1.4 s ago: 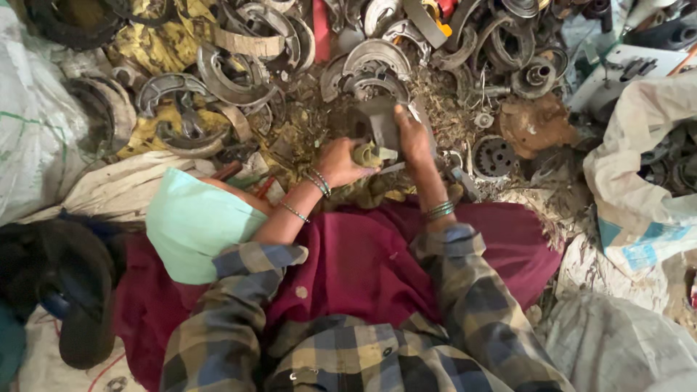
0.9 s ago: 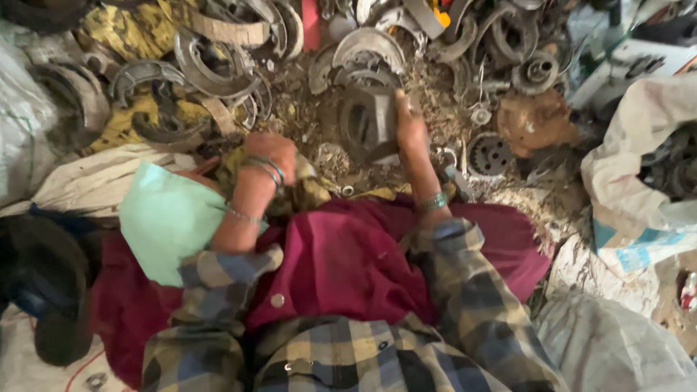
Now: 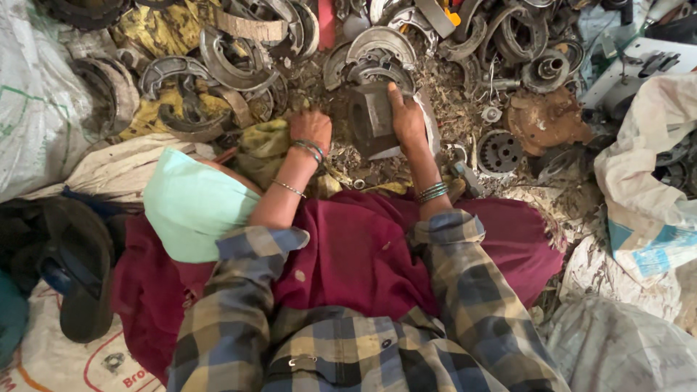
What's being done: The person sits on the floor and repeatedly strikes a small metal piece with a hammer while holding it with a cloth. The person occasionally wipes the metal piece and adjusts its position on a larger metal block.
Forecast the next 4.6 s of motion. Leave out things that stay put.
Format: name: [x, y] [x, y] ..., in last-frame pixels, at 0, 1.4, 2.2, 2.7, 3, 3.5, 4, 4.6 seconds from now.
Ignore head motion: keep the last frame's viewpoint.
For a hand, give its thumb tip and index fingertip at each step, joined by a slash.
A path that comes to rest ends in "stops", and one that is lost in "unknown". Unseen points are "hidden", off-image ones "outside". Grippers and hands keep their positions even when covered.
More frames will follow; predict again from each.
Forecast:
hexagonal iron weight block: [372, 119] [381, 115] [377, 112] [372, 107] [372, 118] [370, 108] [369, 111] [385, 126]
left hand: [321, 129]/[319, 126] [337, 113]/[340, 109] [339, 118]/[340, 115] [372, 92]/[353, 114] [375, 122]/[359, 124] [369, 104]/[354, 121] [370, 112]/[357, 121] [284, 93]/[275, 83]
right hand: [393, 86]/[400, 103] [409, 81]/[399, 99] [408, 86]/[400, 116] [395, 73]/[399, 102] [394, 95]/[393, 123] [384, 82]/[387, 85] [388, 103]/[392, 88] [407, 143]/[409, 136]

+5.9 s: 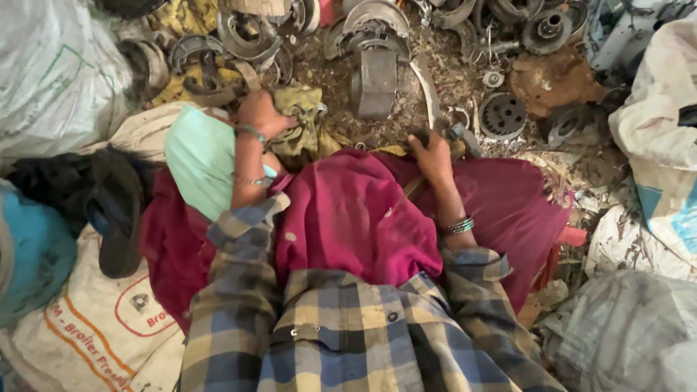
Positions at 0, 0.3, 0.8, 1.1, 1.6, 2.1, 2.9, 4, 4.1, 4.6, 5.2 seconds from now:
olive-yellow cloth rag: [302, 122] [326, 93] [329, 87] [327, 90] [335, 89] [338, 94] [333, 85] [336, 94] [337, 100] [336, 107] [340, 107]
left hand: [296, 123]/[277, 107] [324, 101]/[324, 72] [332, 88]/[334, 61] [334, 92]/[328, 61] [343, 88]/[340, 61] [334, 103]/[329, 67] [331, 79]/[318, 41] [339, 95]/[329, 65] [339, 102]/[329, 70] [339, 103]/[330, 68] [338, 98]/[331, 88]
right hand: [411, 137]/[418, 131] [409, 138]/[417, 132] [399, 136]/[405, 132] [398, 135]/[407, 131] [398, 134]/[405, 130] [397, 134]/[405, 130] [395, 133]/[401, 127] [395, 134]/[402, 128] [395, 134]/[403, 128] [436, 147]/[461, 136] [445, 159]/[437, 157]

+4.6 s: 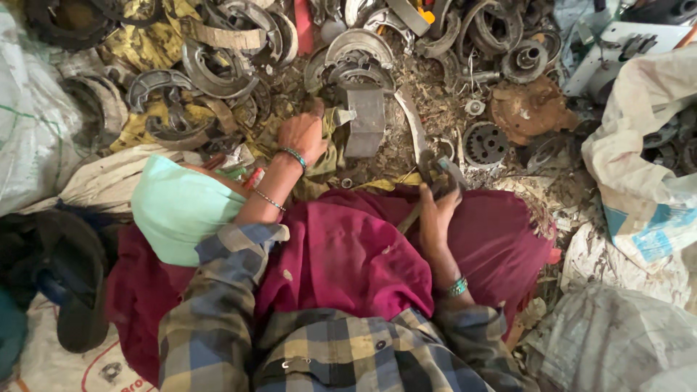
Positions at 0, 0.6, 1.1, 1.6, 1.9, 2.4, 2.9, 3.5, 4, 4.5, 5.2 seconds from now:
wooden-handled hammer: [441, 183] [439, 185] [438, 189] [415, 132] [388, 136] [422, 132] [562, 121] [545, 92] [439, 121] [384, 139] [463, 124]
olive-yellow cloth rag: [325, 147] [329, 147] [328, 149] [330, 152] [337, 153] [335, 158] [338, 160] [339, 160] [342, 166] [343, 162] [338, 167]
small silver metal piece: [344, 115] [350, 114] [348, 113] [349, 117] [353, 122] [355, 117] [355, 120] [355, 119] [359, 125] [349, 124] [350, 123]
left hand: [326, 141]/[316, 105] [325, 136]/[317, 125] [326, 135]/[318, 127] [327, 138]/[318, 123] [324, 124]/[322, 125] [326, 132]/[325, 129] [328, 134]/[327, 131] [326, 129]/[328, 129] [328, 130]/[327, 128] [328, 126]/[327, 126] [329, 138]/[327, 135]
right hand: [426, 184]/[450, 173] [433, 193]/[425, 191] [438, 185]/[432, 185] [396, 176]/[431, 140] [375, 166]/[401, 138] [397, 166]/[424, 142] [487, 167]/[507, 134] [497, 154]/[504, 127] [431, 146]/[435, 151] [408, 164]/[420, 159] [440, 166]/[447, 139]

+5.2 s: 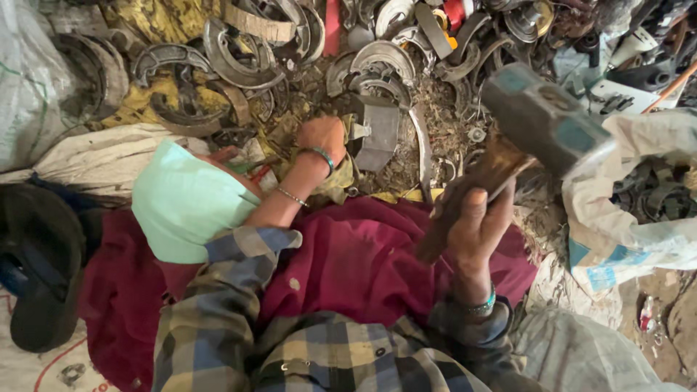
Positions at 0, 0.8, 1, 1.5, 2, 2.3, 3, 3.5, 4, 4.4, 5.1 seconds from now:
wooden-handled hammer: [510, 158] [638, 177] [514, 173] [629, 187] [517, 135] [509, 177] [407, 161] [613, 215] [562, 129] [400, 146] [409, 156]
right hand: [484, 191]/[484, 168] [566, 210]/[549, 176] [451, 188]/[457, 185] [545, 202]/[537, 169] [483, 174]/[488, 169] [426, 190]/[432, 185] [407, 188]/[414, 193] [557, 226]/[593, 214] [509, 175]/[506, 162] [400, 181]/[407, 184] [407, 178]/[415, 176]

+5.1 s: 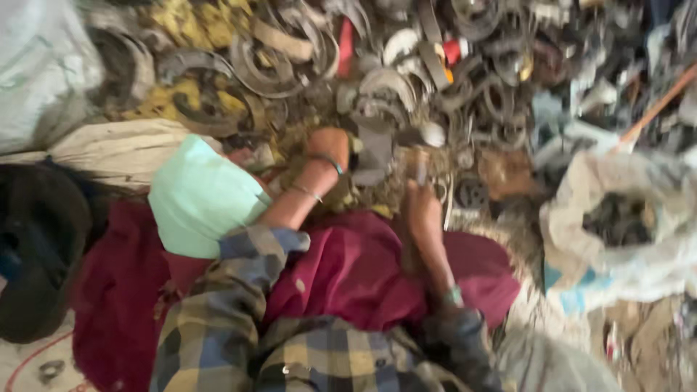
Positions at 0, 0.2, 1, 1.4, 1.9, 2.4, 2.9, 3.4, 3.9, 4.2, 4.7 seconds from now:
hexagonal iron weight block: [372, 150] [372, 150] [372, 150] [372, 150] [372, 150] [372, 150] [372, 150] [372, 150] [372, 150] [372, 150] [366, 133]
wooden-handled hammer: [417, 161] [511, 135] [613, 206] [463, 136] [402, 157] [413, 164] [423, 192] [424, 203] [432, 203] [446, 201] [440, 175]
olive-yellow cloth rag: [343, 185] [337, 178] [336, 181] [339, 176] [334, 178] [332, 163] [332, 166] [333, 178] [312, 173] [279, 141] [279, 141]
small silver metal piece: [356, 144] [358, 135] [359, 140] [359, 136] [357, 135] [355, 135] [353, 126] [355, 137] [313, 134] hidden hidden
left hand: [340, 141]/[338, 140] [340, 140]/[338, 141] [338, 138]/[336, 141] [339, 138]/[337, 140] [337, 138]/[335, 139] [326, 137]/[324, 130] [348, 145]/[310, 131] [349, 160]/[326, 133] [301, 147]/[283, 138] [326, 142]/[316, 102] [368, 145]/[350, 149]
right hand: [415, 181]/[420, 180] [493, 173]/[486, 172] [569, 184]/[598, 177] [454, 177]/[457, 176] [406, 188]/[415, 178] [407, 189]/[410, 194] [422, 196]/[407, 210] [409, 202]/[400, 214] [409, 207]/[415, 211] [416, 207]/[429, 196] [380, 118]/[382, 134]

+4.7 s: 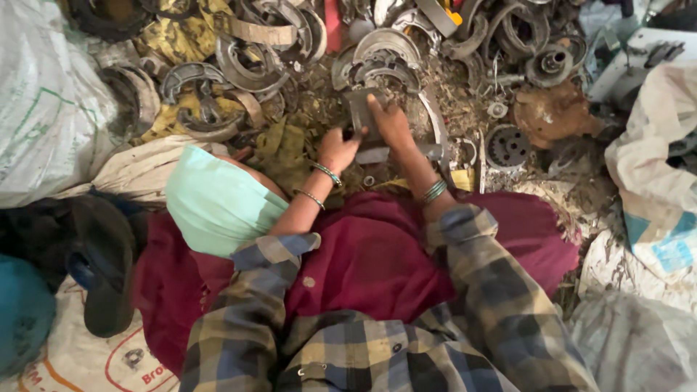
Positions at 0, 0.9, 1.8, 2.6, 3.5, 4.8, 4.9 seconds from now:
hexagonal iron weight block: [366, 117] [371, 93] [383, 110] [381, 108] [382, 111] [392, 123] [392, 123]
wooden-handled hammer: [420, 158] [420, 158] [420, 158] [420, 158] [420, 158] [438, 187] [440, 188]
olive-yellow cloth rag: [283, 150] [283, 150] [283, 150] [283, 150] [283, 150] [313, 161] [314, 161]
left hand: [366, 129]/[352, 136] [372, 113]/[366, 101] [338, 137]/[334, 133] [340, 117]/[343, 119] [351, 120]/[352, 112] [298, 150]/[283, 143] [299, 149]/[283, 141]
right hand: [374, 98]/[384, 112] [383, 68]/[391, 81] [418, 79]/[407, 91] [407, 74]/[403, 92] [407, 85]/[406, 94] [416, 188]/[419, 179] [416, 187]/[419, 179]

